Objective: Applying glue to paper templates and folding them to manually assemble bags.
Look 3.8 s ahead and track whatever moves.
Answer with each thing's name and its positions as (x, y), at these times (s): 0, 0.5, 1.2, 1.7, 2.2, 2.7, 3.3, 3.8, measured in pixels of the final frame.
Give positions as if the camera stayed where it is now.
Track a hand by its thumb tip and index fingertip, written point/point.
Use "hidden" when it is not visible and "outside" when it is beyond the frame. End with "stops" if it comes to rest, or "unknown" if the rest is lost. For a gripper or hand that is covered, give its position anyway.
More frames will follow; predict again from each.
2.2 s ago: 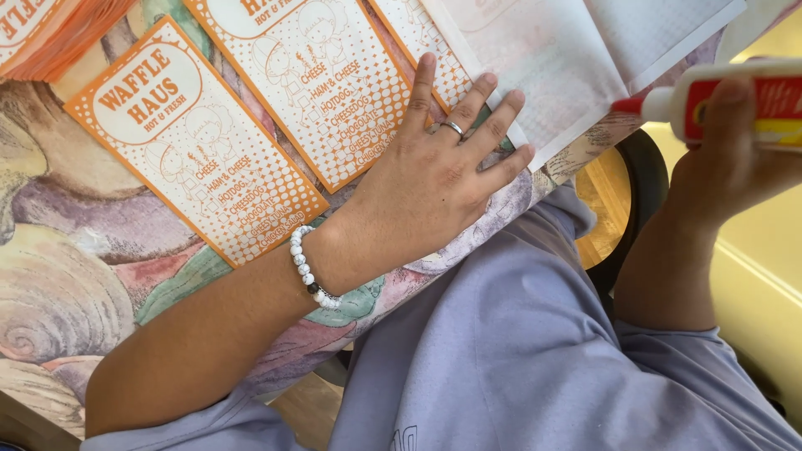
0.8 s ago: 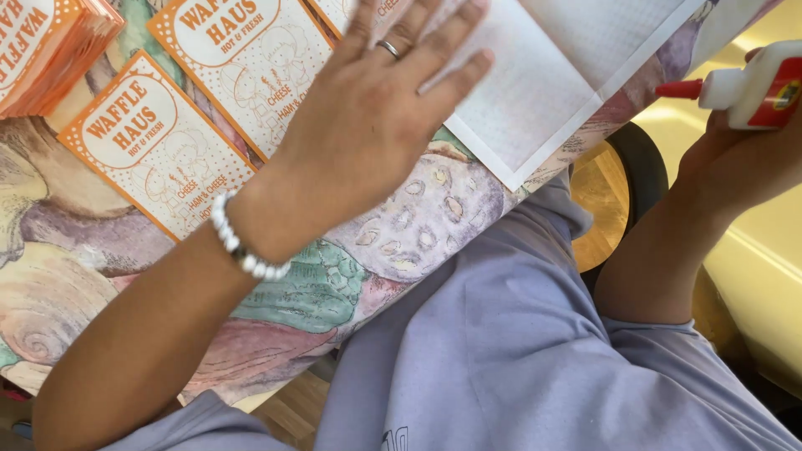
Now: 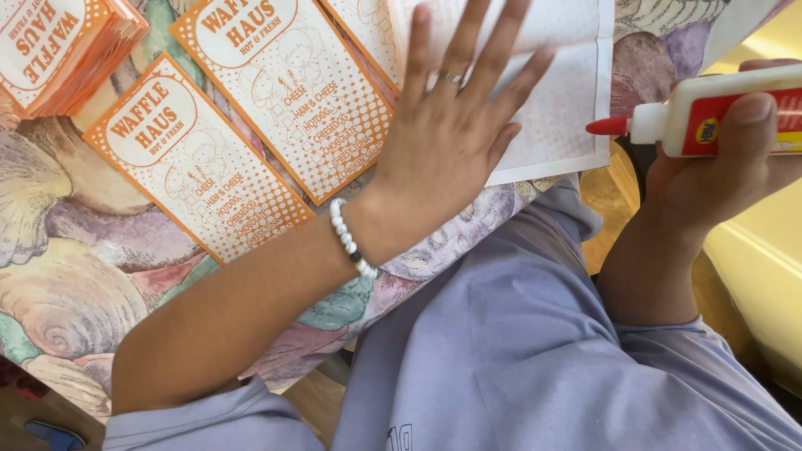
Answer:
white glue bottle with red nozzle: (717, 116) (758, 96) (612, 150) (618, 152) (654, 144) (683, 113) (663, 131) (684, 120)
orange and white paper bag template: (514, 63) (488, 47) (480, 47) (478, 56) (483, 60) stops
left hand: (520, 122)/(560, 39) (542, 92)/(582, 14) (481, 157)/(504, 84) (472, 164)/(499, 91) stops
right hand: (756, 95)/(763, 90) outside/(799, 58) (567, 140)/(665, 145) (584, 139)/(674, 155) (618, 126)/(697, 147) (664, 90)/(705, 100) (631, 100)/(661, 114) (674, 97)/(728, 97)

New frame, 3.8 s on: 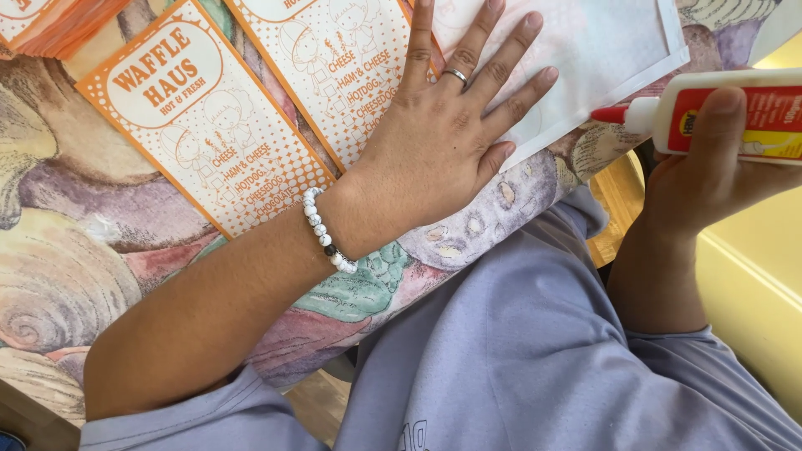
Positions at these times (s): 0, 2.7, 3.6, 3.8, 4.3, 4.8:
white glue bottle with red nozzle: (724, 116) outside outside stops
orange and white paper bag template: (549, 38) (566, 64) (578, 129) (572, 129) (593, 122) (635, 106)
left hand: (519, 150)/(559, 71) (512, 159)/(544, 147) (549, 162)/(579, 106) (535, 161)/(565, 107) (558, 160)/(576, 108) (607, 89)/(599, 42)
right hand: (730, 90)/(784, 93) outside (626, 198)/(642, 150) (713, 138)/(769, 80) (672, 135)/outside unknown

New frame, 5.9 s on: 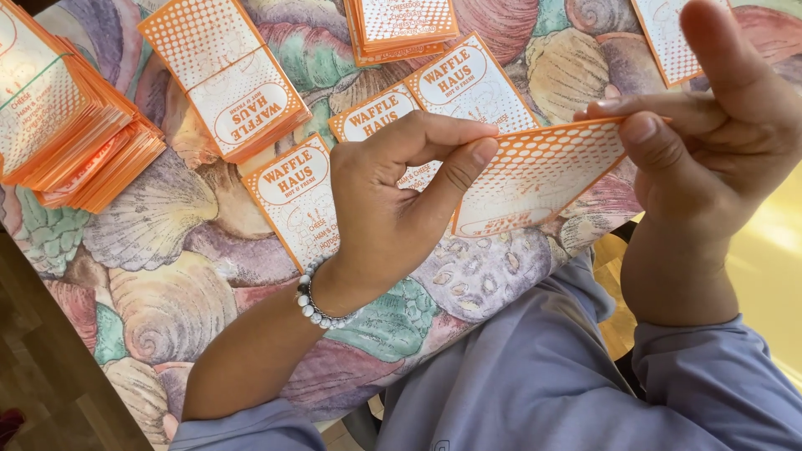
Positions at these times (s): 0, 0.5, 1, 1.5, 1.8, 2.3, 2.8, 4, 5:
orange and white paper bag template: (539, 173) (454, 148) (465, 135) (530, 115) (525, 114) (523, 115) (534, 121) (582, 177) (638, 37)
left hand: (488, 142)/(488, 137) (454, 135)/(459, 131) (421, 91)/(421, 75) (433, 89)/(431, 89) (433, 88)/(431, 88) (433, 92)/(431, 92) (445, 101)/(445, 95) (525, 277)/(535, 216) unknown
right hand: (637, 113)/(713, 10) (515, 120)/(531, 135) (550, 141)/outside (612, 120)/outside (618, 84)/(708, 3) (615, 74)/(633, 67) (626, 76)/(639, 66) (638, 141)/(586, 126) unknown

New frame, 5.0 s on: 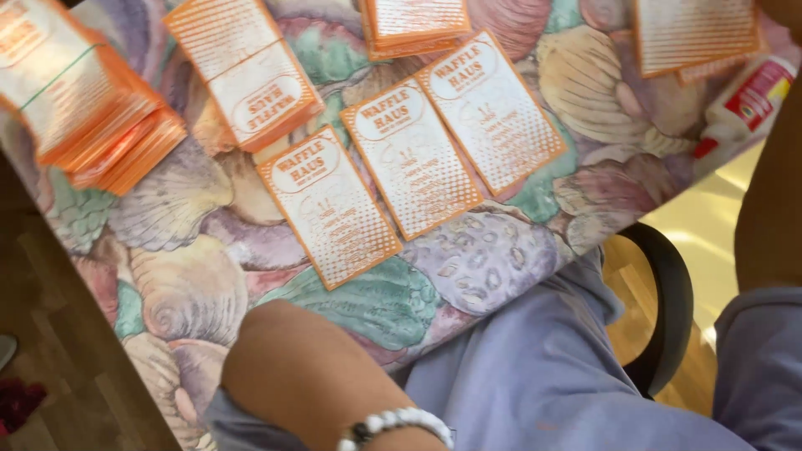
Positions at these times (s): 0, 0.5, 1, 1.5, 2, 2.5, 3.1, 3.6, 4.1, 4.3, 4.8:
white glue bottle with red nozzle: (748, 103) (748, 103) (748, 103) (748, 103) (748, 103) (748, 103) (748, 103) (750, 97) (731, 162) (640, 182) (633, 182)
orange and white paper bag template: (649, 32) outside outside outside outside outside outside outside outside hidden hidden
orange and white paper bag template: (491, 113) (491, 113) (491, 113) (498, 100) (510, 89) (465, 144) (550, 99) (557, 107) (556, 110) stops

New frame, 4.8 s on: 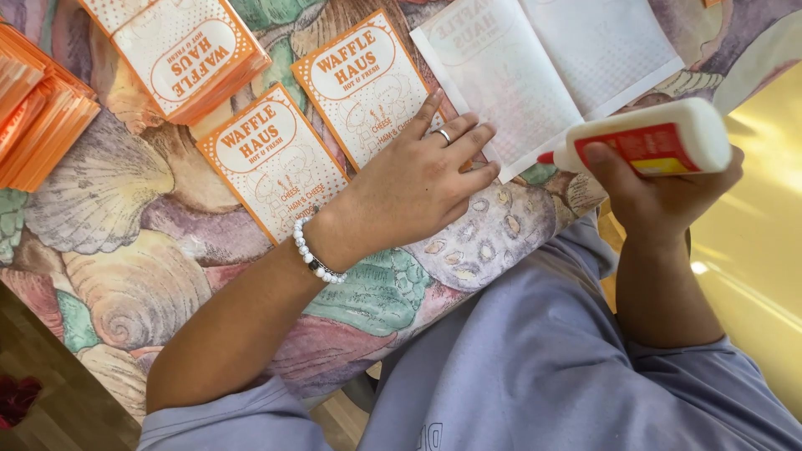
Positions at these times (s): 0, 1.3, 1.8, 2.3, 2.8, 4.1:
white glue bottle with red nozzle: (645, 142) (614, 162) (639, 142) (661, 132) (674, 119) (767, 136)
orange and white paper bag template: (549, 60) (543, 70) (545, 69) (547, 69) (547, 68) (566, 62)
left hand: (472, 198)/(489, 168) (475, 195)/(492, 164) (472, 194)/(493, 165) (477, 188)/(493, 165) (475, 191)/(491, 167) (493, 100)/(526, 60)
right hand: (588, 143)/(659, 144) (591, 157)/(697, 174) (622, 132)/(690, 144) (646, 122)/(715, 132) (674, 107)/(694, 118) (784, 124)/(759, 143)

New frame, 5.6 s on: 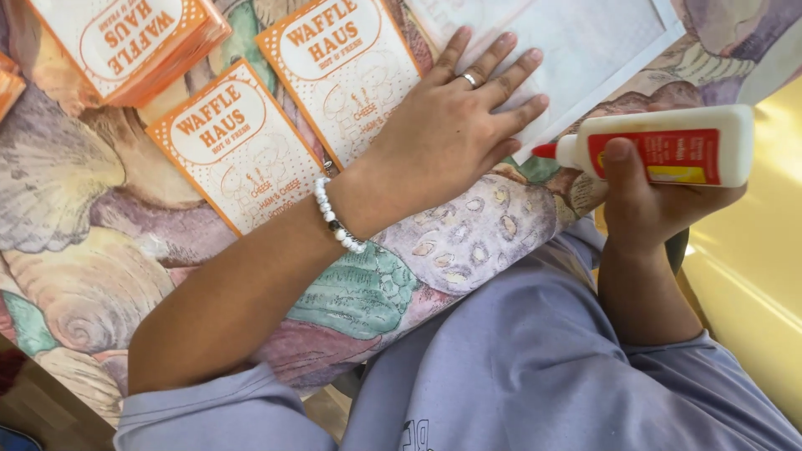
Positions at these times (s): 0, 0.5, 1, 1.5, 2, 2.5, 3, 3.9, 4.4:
white glue bottle with red nozzle: (658, 148) (663, 145) (684, 124) (703, 90) (710, 79) (724, 62) (749, 36) (768, 29) (735, 86)
right hand: (625, 134)/(714, 150) (629, 127)/(708, 136) (657, 100)/(697, 102) (707, 71)/(739, 76) (729, 62)/(743, 70) (749, 46)/(747, 61) (774, 32)/(749, 76) outside/(786, 38) (738, 54)/(765, 74)

